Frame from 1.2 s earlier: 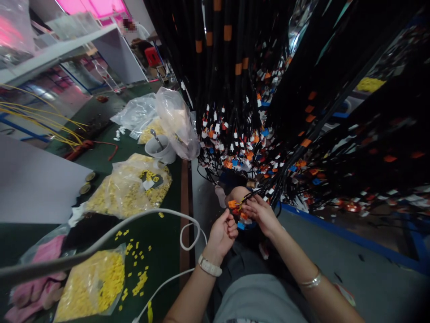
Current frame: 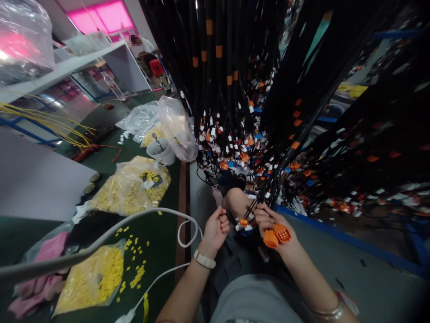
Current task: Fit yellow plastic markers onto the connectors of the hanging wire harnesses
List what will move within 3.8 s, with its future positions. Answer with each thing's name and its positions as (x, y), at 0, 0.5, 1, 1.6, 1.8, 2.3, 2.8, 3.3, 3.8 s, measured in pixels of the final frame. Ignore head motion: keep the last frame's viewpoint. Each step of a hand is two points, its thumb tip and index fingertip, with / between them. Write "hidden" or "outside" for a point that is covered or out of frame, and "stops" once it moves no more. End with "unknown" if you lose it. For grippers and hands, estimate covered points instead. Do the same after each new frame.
black wire harness bunch with orange and blue connectors: (274, 233) (290, 274) (287, 297) (255, 251) (254, 249) (255, 235) (254, 233) (255, 233) (257, 236)
left hand: (221, 207)/(224, 213) (250, 231)/(254, 235) (252, 244)/(252, 248) (248, 231)/(249, 230) (245, 224)/(249, 229) (237, 229)/(237, 218) (138, 266)/(140, 254) (145, 221)/(139, 208) (160, 215)/(159, 214)
right hand: (261, 206)/(268, 210) (270, 226)/(268, 231) (261, 229)/(257, 239) (251, 226)/(253, 229) (248, 222)/(248, 223) (253, 216)/(257, 219) (254, 216)/(258, 218) (255, 217)/(258, 218) (255, 221)/(254, 219)

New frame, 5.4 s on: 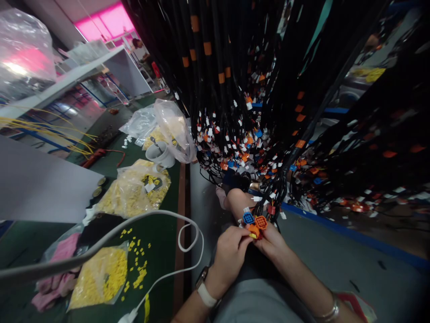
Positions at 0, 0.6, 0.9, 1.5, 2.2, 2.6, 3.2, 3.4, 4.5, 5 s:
black wire harness bunch with orange and blue connectors: (255, 224) (255, 225) (255, 225) (255, 226) (253, 224) (254, 224) (252, 223) (252, 223) (249, 225) (246, 225)
left hand: (250, 239)/(253, 236) (250, 237)/(254, 236) (249, 236)/(251, 235) (246, 239)/(252, 240) (245, 242)/(254, 238) (243, 237)/(245, 234) (244, 232)/(246, 233) (244, 232)/(246, 233) (249, 235)/(242, 230) (250, 237)/(240, 236)
right hand: (250, 218)/(253, 216) (250, 218)/(252, 218) (250, 219)/(252, 218) (248, 220)/(250, 217) (247, 219)/(251, 216) (249, 217)/(252, 214) (247, 217)/(251, 215) (248, 217)/(250, 216) (247, 218)/(249, 217) (244, 218)/(244, 215)

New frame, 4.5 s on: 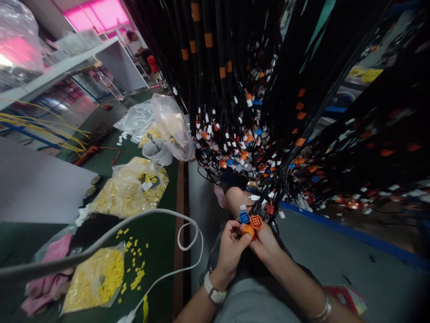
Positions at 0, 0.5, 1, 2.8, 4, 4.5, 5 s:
black wire harness bunch with orange and blue connectors: (250, 223) (247, 223) (252, 232) (262, 229) (270, 231) (268, 232) (265, 232)
left hand: (250, 234)/(243, 229) (251, 235)/(240, 235) (244, 261)/(243, 240) (155, 189)/(156, 185) unknown
right hand: (248, 216)/(249, 215) (244, 217)/(244, 213) (252, 221)/(251, 218) (256, 221)/(258, 216) (265, 224)/(263, 213) (263, 224)/(262, 217) (260, 223)/(261, 217)

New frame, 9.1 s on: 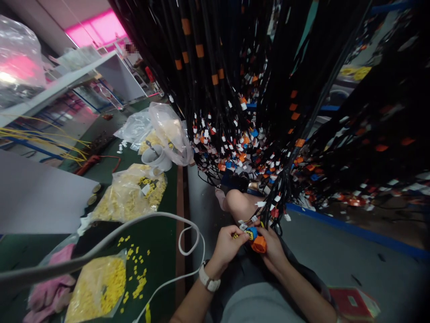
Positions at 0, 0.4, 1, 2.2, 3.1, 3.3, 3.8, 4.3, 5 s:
black wire harness bunch with orange and blue connectors: (256, 240) (257, 241) (257, 243) (256, 246) (253, 231) (253, 231) (254, 230) (253, 231) (251, 227)
yellow plastic marker: (249, 234) (251, 235) (250, 234) (250, 238) (250, 222) (250, 222) (250, 222) (249, 222) (247, 220)
yellow plastic marker: (235, 236) (238, 236) (241, 239) hidden hidden (239, 225) (247, 234) (249, 233) (250, 234)
left hand: (250, 235)/(246, 239) (252, 234)/(245, 240) (254, 236)/(248, 243) (253, 234)/(247, 247) (232, 219)/(232, 220) (240, 226)/(241, 226) (247, 235)/(248, 230) (250, 235)/(249, 229) (246, 234)/(250, 231)
right hand: (255, 226)/(257, 224) (254, 227)/(255, 225) (254, 228)/(255, 226) (253, 230)/(253, 230) (251, 221)/(252, 220) stops

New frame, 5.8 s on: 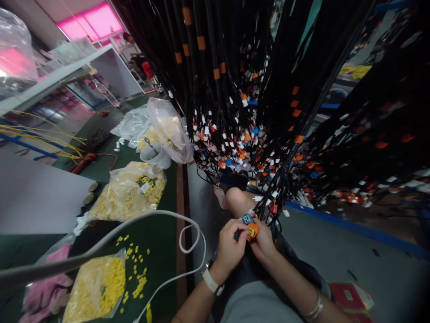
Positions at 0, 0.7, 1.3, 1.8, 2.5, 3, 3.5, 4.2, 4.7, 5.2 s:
black wire harness bunch with orange and blue connectors: (250, 226) (250, 227) (250, 231) (253, 232) (249, 236) (262, 242) (278, 223) (279, 198) (285, 188) (284, 194)
left hand: (246, 230)/(251, 232) (252, 233)/(246, 230) (255, 237)/(250, 221) (254, 236)/(251, 220) (236, 216)/(241, 212) (281, 186)/(267, 170) (289, 150)/(288, 148) (294, 130)/(281, 121) (330, 55)/(305, 31) (334, 57)/(315, 47)

